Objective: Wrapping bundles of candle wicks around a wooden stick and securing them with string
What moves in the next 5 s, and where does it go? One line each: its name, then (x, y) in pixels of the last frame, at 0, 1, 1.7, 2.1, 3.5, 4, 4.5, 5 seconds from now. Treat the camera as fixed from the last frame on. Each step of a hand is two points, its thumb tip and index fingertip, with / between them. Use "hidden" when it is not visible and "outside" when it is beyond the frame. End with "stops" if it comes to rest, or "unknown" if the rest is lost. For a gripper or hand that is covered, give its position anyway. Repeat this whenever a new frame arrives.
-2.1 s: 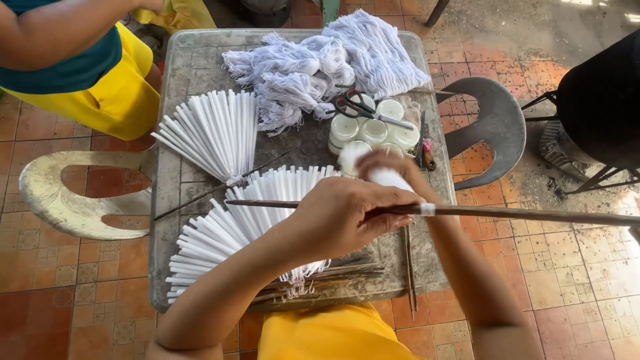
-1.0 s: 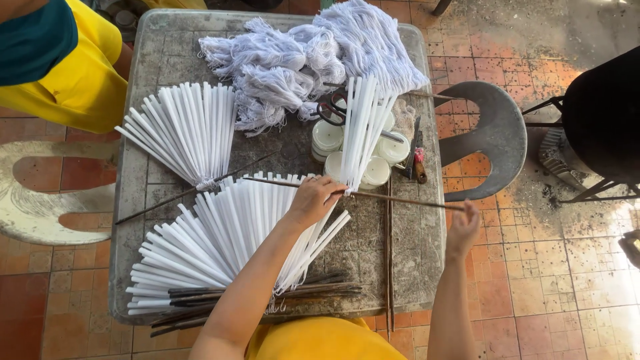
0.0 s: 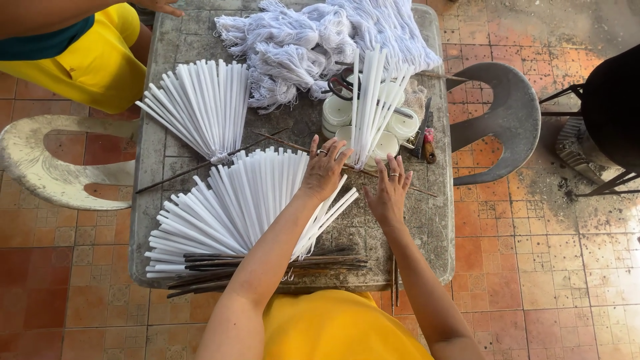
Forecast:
brown stick with white candles: (364, 140) (333, 155) stops
dark stick with white candles: hidden hidden (261, 264) (255, 260) (198, 235) (152, 267) outside outside
gray-brown candle stick: hidden hidden hidden hidden hidden hidden (257, 246) (260, 271)
left hand: (337, 171)/(349, 152) (254, 257)/(259, 257) (242, 277)/(243, 267) (240, 267)/(235, 263) (184, 237)/(177, 232) (134, 270)/(141, 260) outside outside
right hand: (364, 189)/(376, 160) (325, 236)/(323, 212) (292, 274)/(294, 267) (279, 274)/(286, 266) (251, 250)/(252, 245) (293, 276)/(299, 265) (287, 259)/(284, 251) (293, 272)/(291, 266)

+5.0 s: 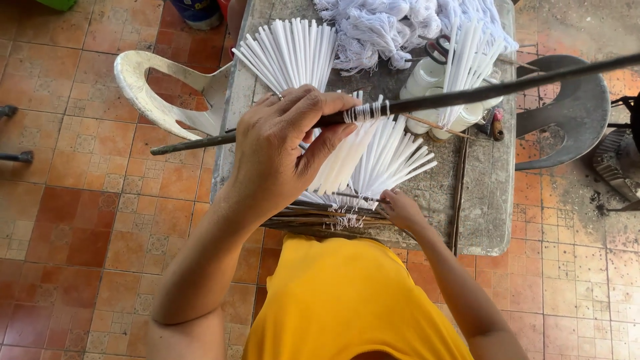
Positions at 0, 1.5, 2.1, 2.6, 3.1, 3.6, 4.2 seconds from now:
dark stick with white candles: (362, 118) (300, 102) (271, 89) (275, 62) (282, 85) (295, 76) (261, 112)
dark-tipped tan candle stick: (348, 198) (381, 171) (335, 156) (347, 98) (342, 139) (345, 134) (331, 208)
gray-brown candle stick: (352, 204) (403, 164) (486, 132) (561, 87) (560, 83) (559, 80) (407, 77)
left hand: (352, 121)/(354, 107) (310, 94)/(317, 103) (258, 62)/(273, 97) (252, 37)/(273, 62) (272, 74)/(287, 99) (286, 79)/(300, 104) (245, 127)/(236, 108)
right hand: (385, 207)/(381, 203) (404, 185)/(401, 181) (481, 154)/(490, 147) (610, 80)/(591, 120) unknown

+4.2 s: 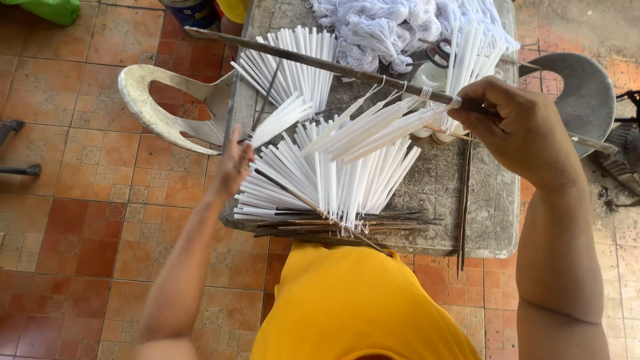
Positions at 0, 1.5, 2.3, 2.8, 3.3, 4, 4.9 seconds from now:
dark stick with white candles: (265, 128) (289, 143) (316, 150) (383, 153) (398, 149) (404, 127) (318, 133)
dark-tipped tan candle stick: (325, 212) (325, 212) (325, 212) (325, 212) (325, 212) (325, 212) (342, 214)
gray-brown candle stick: (410, 95) (434, 111) (444, 115) (418, 131) (547, 196) (557, 169) (505, 213)
left hand: (249, 145)/(240, 125) (286, 142)/(282, 135) (310, 147)/(309, 144) (377, 155)/(365, 156) (386, 146)/(381, 140) (392, 130)/(381, 125) (302, 139)/(278, 126)
right hand: (455, 116)/(463, 107) (466, 125)/(470, 119) (449, 134)/(447, 129) (420, 183)/(419, 174) (486, 252)/(490, 250) (480, 229)/(484, 215) (360, 216)/(362, 221)

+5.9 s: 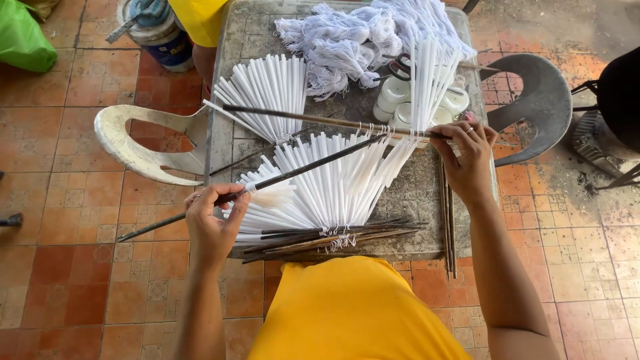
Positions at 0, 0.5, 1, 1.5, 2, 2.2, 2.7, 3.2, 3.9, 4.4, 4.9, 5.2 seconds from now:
brown stick with white candles: (424, 102) (424, 102) (424, 102) (424, 102) (424, 102) (424, 102) (424, 102) (429, 113) (494, 34) (402, 150) (351, 175) (342, 187)
dark stick with white candles: (258, 188) (259, 187) (271, 181) (293, 180) (354, 171) (368, 173) (363, 161) (357, 162) (318, 154) (299, 152) (313, 139) (323, 151)
dark-tipped tan candle stick: (375, 128) (394, 128) (386, 153) (388, 148) (377, 155) (416, 178) (500, 178) (453, 241) stops
left hand: (245, 191)/(241, 190) (248, 187)/(245, 185) (267, 180)/(263, 178) (289, 177)/(283, 175) (346, 177)/(339, 175) (353, 174)/(347, 174) (347, 164)/(341, 163) (341, 168)/(335, 170) (311, 179)/(320, 173) (331, 181)/(323, 165) (341, 175)/(340, 167) (350, 188)/(348, 173)
right hand: (433, 135)/(433, 132) (451, 139)/(450, 135) (429, 149)/(429, 145) (421, 149)/(416, 144) (403, 194)/(399, 188) (458, 223)/(459, 217) (468, 246)/(473, 245) (425, 150)/(432, 138) (494, 42)/(507, 32) (421, 157)/(416, 150) (371, 184)/(366, 177) (374, 190)/(365, 186)

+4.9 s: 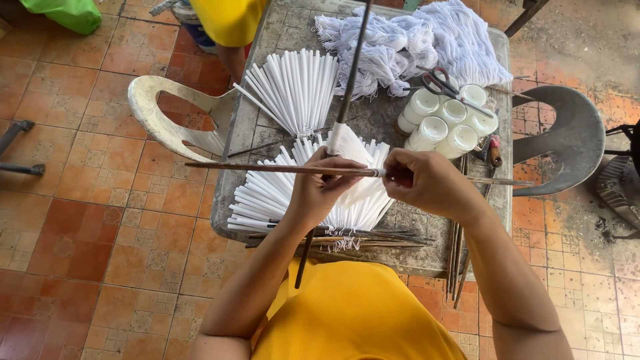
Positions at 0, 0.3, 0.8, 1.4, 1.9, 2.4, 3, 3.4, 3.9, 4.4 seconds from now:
brown stick with white candles: (372, 176) (362, 185) (358, 189) (357, 186) (372, 185) (348, 193) (348, 177) (344, 178) (349, 185) (349, 180)
dark stick with white candles: (340, 135) (348, 148) (343, 146) (346, 148) (341, 145) (337, 153) (327, 151) (326, 154) (315, 153) (330, 156)
left hand: (362, 175)/(362, 167) (369, 189)/(369, 174) (358, 192)/(357, 184) (369, 192)/(363, 183) (361, 189)/(356, 183) (354, 194)/(353, 184) (342, 193)/(332, 191) (342, 191)/(332, 193) (338, 190)/(335, 183) (344, 197)/(335, 201)
right hand: (390, 188)/(386, 181) (391, 195)/(384, 189) (391, 198)/(380, 192) (384, 200)/(376, 192) (402, 197)/(390, 191) (372, 200)/(363, 191) (366, 189)/(360, 177) (365, 188)/(358, 175) (377, 193)/(369, 183) (373, 189)/(371, 181)

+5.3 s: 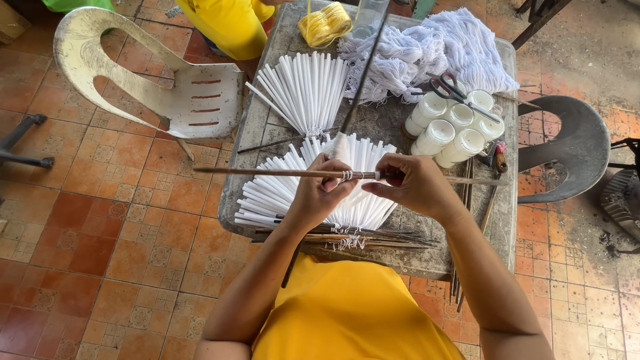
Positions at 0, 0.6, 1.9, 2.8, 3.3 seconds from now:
brown stick with white candles: (358, 177) (406, 161) (383, 188) (456, 205) (429, 153)
dark stick with white candles: (341, 142) (332, 185) (370, 173) (358, 120) (326, 41)
left hand: (356, 183)/(353, 179) (323, 187)/(332, 179) (356, 191)/(352, 186) (363, 126)/(365, 112) (342, 49)/(341, 37)
right hand: (373, 189)/(379, 180) (435, 152)/(437, 150) (400, 181)/(393, 169) (450, 207)/(444, 208) (429, 153)/(422, 152)

